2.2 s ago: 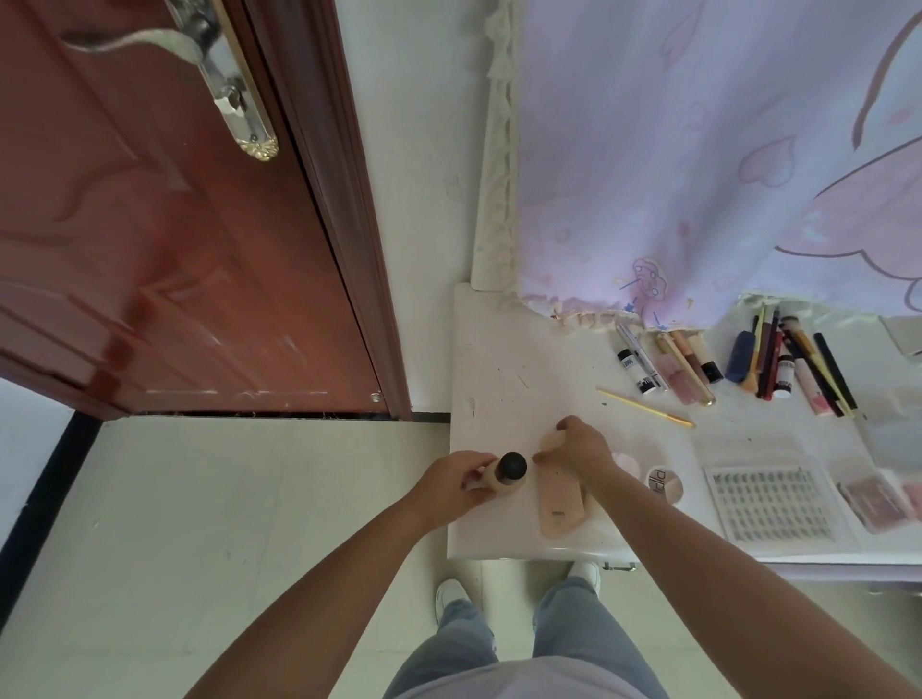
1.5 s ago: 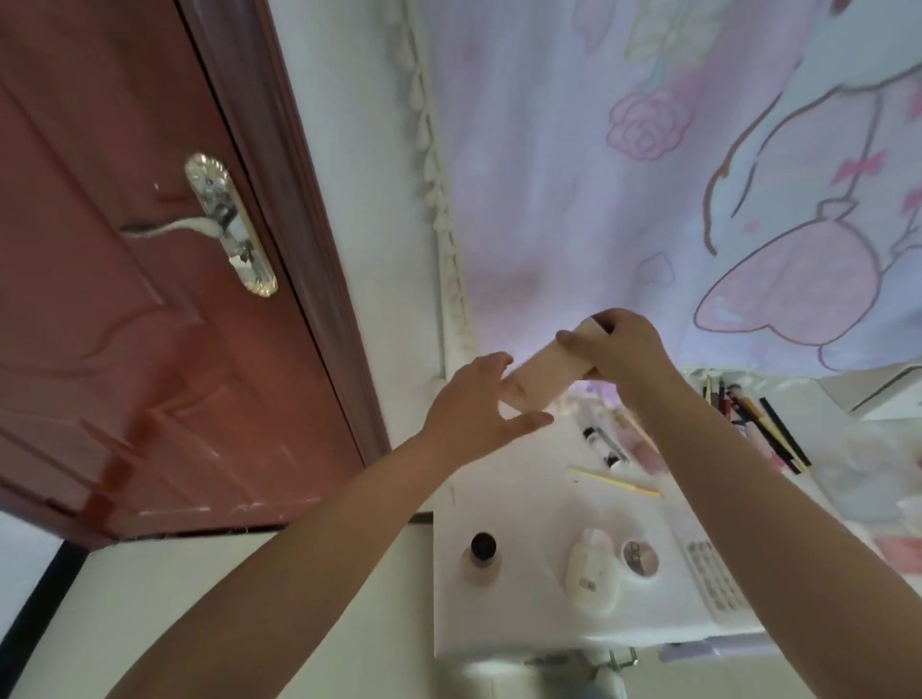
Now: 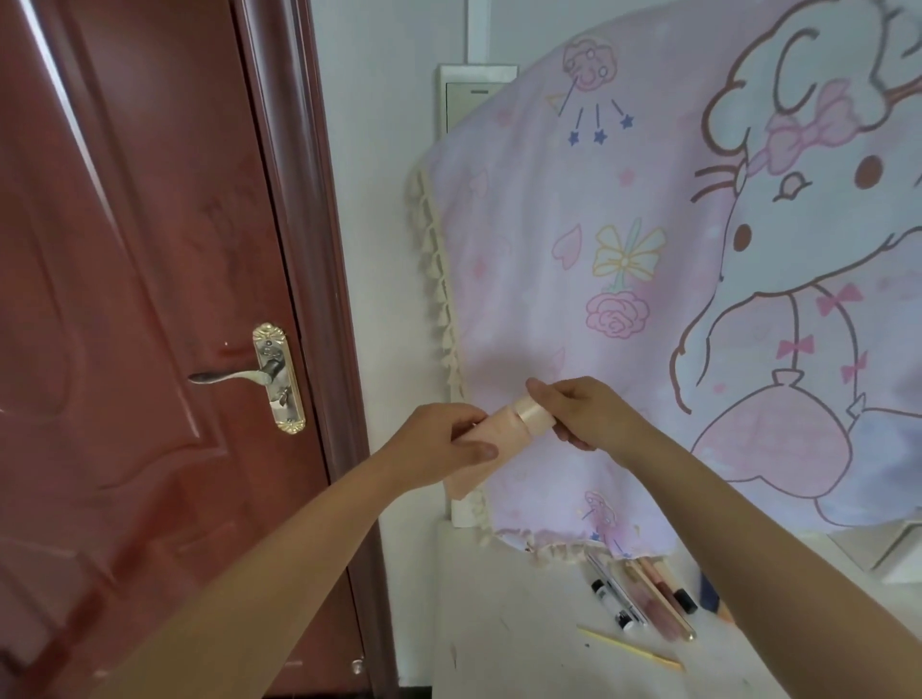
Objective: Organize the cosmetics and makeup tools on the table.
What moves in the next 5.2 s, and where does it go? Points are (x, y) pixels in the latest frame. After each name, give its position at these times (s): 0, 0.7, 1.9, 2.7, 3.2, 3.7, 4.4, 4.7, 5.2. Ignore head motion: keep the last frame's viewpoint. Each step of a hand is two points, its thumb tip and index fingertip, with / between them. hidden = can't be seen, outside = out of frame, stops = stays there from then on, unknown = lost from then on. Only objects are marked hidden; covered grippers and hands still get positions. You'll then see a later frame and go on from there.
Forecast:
peach cosmetic tube: (496, 444) (497, 569) outside outside stops
white oval bottle with clear cap: outside outside outside outside (647, 506) (754, 377) (720, 385) (710, 396) (707, 435)
left hand: (491, 448)/(494, 435) (497, 556)/(499, 555) outside outside (623, 533)/(586, 497) (707, 362)/(649, 360) (662, 397)/(638, 393) (654, 406)/(631, 406) (639, 436)/(636, 449)
right hand: (523, 377)/(534, 422) (540, 526)/(521, 513) (543, 687)/(521, 694) outside (614, 470)/(634, 493) (693, 357)/(733, 371) (681, 379)/(687, 390) (674, 334)/(675, 395) (651, 408)/(651, 418)

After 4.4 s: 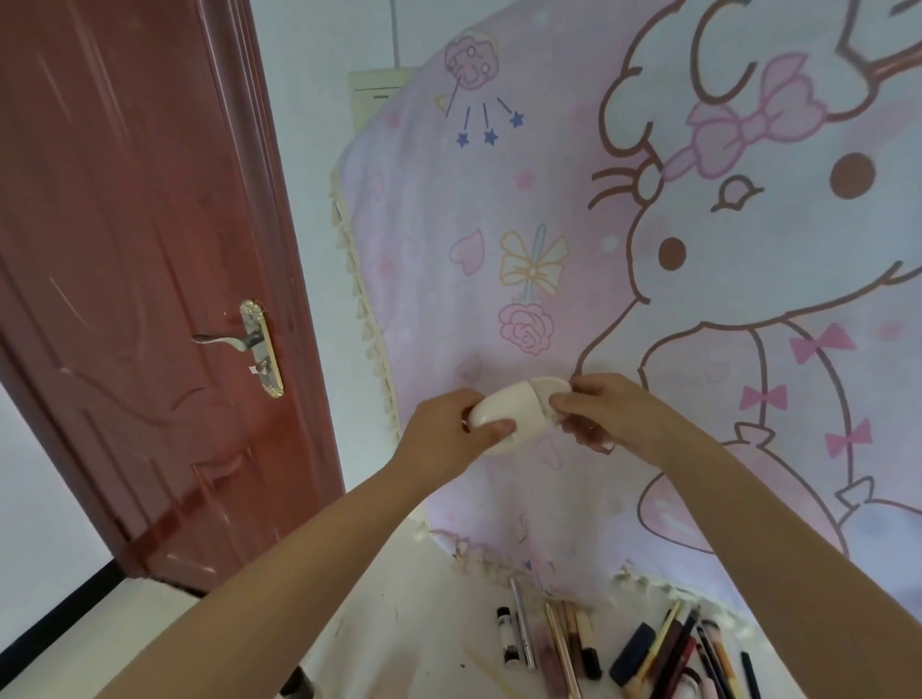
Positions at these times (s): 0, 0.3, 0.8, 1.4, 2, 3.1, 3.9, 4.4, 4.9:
white oval bottle with clear cap: (519, 412) (498, 422) (482, 460) outside outside outside outside stops
round three-shade concealer pot: outside outside outside outside outside outside (494, 626) (479, 597) (470, 581)
round clear lid with black lettering: outside outside outside outside outside outside (498, 625) (486, 597) (475, 581)
left hand: (509, 418)/(494, 411) (493, 426)/(479, 422) (472, 454)/(464, 467) outside outside outside (485, 600)/(485, 582) (462, 565)/(476, 585) (456, 550)/(460, 582)
right hand: (548, 405)/(548, 418) (553, 354)/(535, 420) (512, 430)/(505, 440) outside outside outside (490, 599)/(474, 630) (491, 554)/(470, 626) (488, 574)/(497, 563)

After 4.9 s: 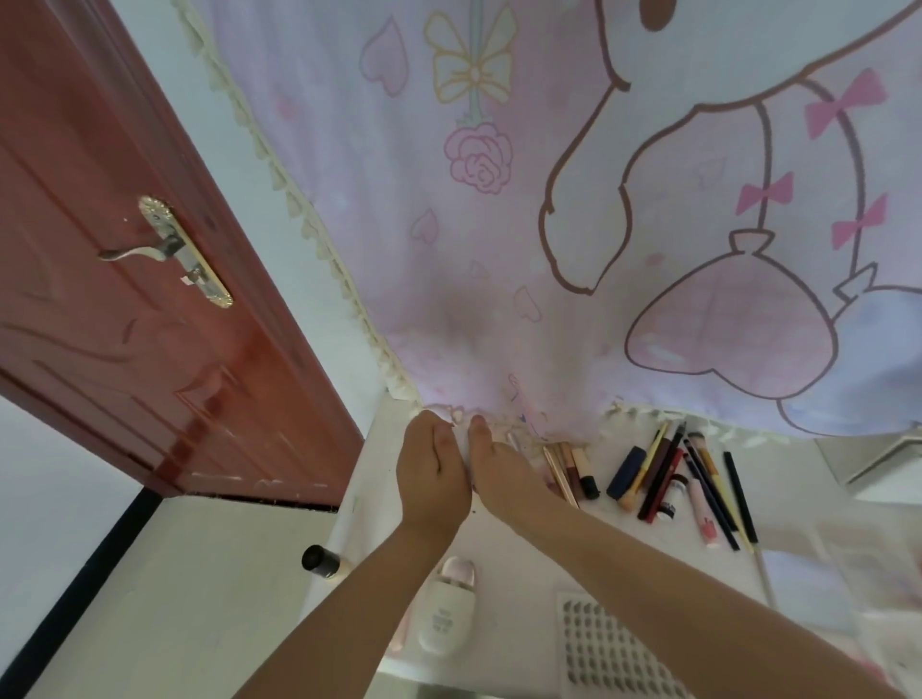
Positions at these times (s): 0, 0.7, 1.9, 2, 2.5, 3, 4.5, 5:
round three-shade concealer pot: (461, 444) (459, 469) (494, 651) (498, 637) stops
round clear lid with black lettering: (465, 444) (466, 468) (513, 584) stops
clear false eyelash case: (619, 649) (619, 649) (619, 649) (619, 649) (619, 649) (602, 631) (631, 658) (615, 686)
left hand: (439, 419)/(449, 448) (436, 423)/(472, 458) (461, 631)/(496, 642) (468, 626)/(502, 646) (503, 694)/outside (575, 690)/(526, 599) (565, 665)/(562, 603) outside/(545, 672)
right hand: (478, 434)/(488, 422) (463, 479)/(455, 455) (523, 610)/(505, 563) (527, 605)/(501, 558) (587, 664)/(573, 575) outside/(587, 572) (641, 569)/(620, 565) (610, 521)/(621, 529)

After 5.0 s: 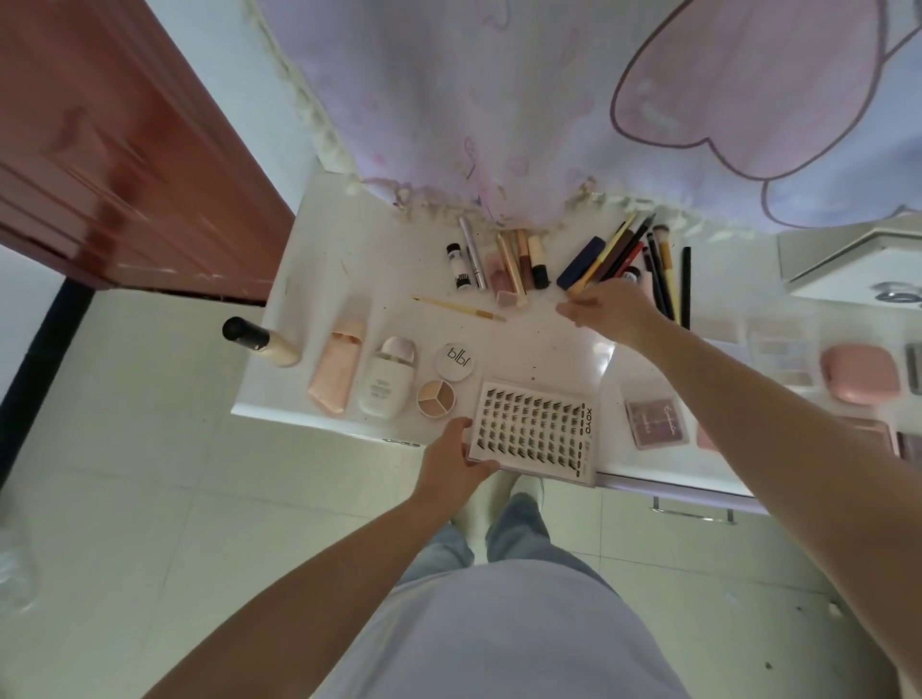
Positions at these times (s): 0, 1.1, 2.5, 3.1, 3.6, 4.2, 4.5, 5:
clear false eyelash case: (533, 429) (537, 409) stops
four-shade eyeshadow palette: (655, 422) (651, 421) (622, 19) (589, 69) (577, 253) (653, 429) (655, 442) (649, 443)
left hand: (497, 464)/(475, 427) (546, 406)/(539, 394) (560, 119)/outside (541, 150)/(575, 45) (522, 290)/(574, 204) (628, 446)/(615, 411) (616, 459)/(616, 442) (599, 456)/(602, 437)
right hand: (556, 304)/(565, 314) (637, 433)/(664, 414) (624, 86)/(592, 27) (571, 137)/(548, 52) (630, 165)/(598, 198) (669, 354)/(661, 366) (646, 365)/(663, 387) (676, 366)/(668, 354)

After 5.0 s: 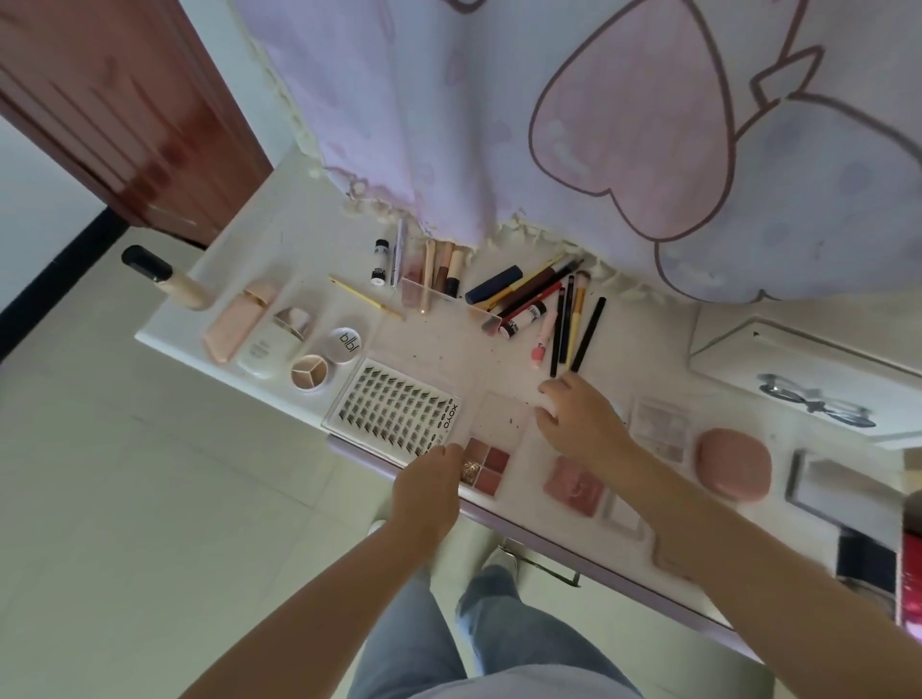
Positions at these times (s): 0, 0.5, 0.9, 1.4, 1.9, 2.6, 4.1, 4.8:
pink two-shade blush compact: (573, 486) (564, 470) (553, 425) (656, 372) (647, 345) (600, 326) (548, 507) (540, 502)
left hand: (438, 468)/(453, 453) (474, 479)/(480, 458) (557, 459)/(563, 366) (607, 378)/(616, 329) (563, 300)/(627, 337) (565, 349)/(570, 291) (523, 519)/(518, 491) (509, 503)/(502, 500)
right hand: (535, 400)/(539, 389) (564, 491)/(554, 442) (575, 459)/(558, 409) (690, 370)/(667, 342) (664, 341)/(652, 311) (603, 360)/(613, 347) (583, 434)/(577, 451) (577, 423)/(580, 437)

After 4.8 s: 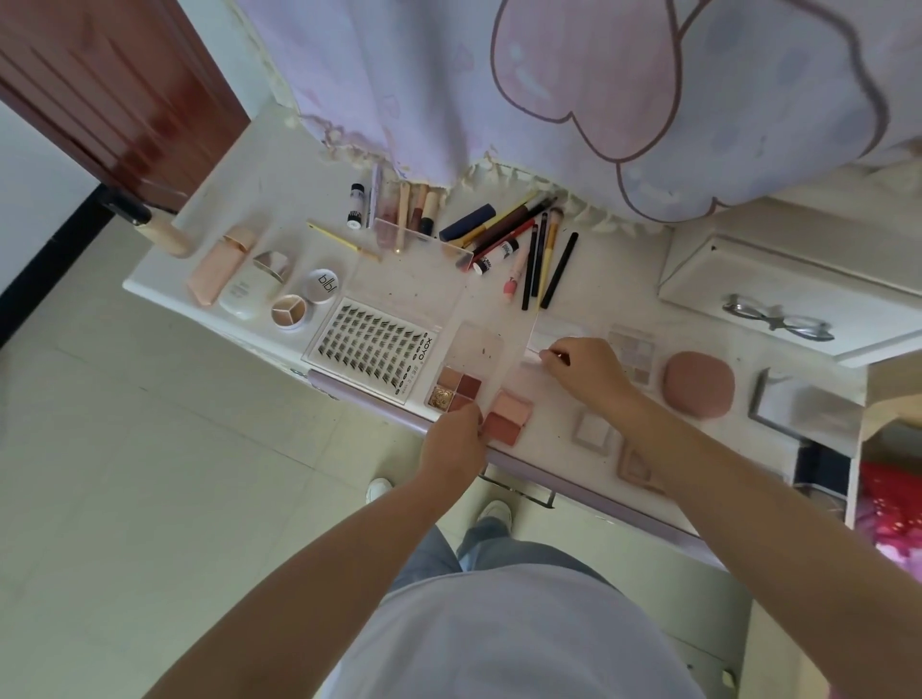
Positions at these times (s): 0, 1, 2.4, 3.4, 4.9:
small clear compact with white powder: (592, 429) (565, 373) (537, 190) (562, 430) (556, 451)
left hand: (480, 424)/(474, 424) (521, 385)/(520, 339) (499, 232)/(494, 197) (536, 448)/(532, 430) (561, 455)/(557, 427)
right hand: (545, 347)/(549, 363) (559, 403)/(557, 359) (541, 226)/(525, 176) (595, 370)/(581, 386) (645, 489)/(644, 406)

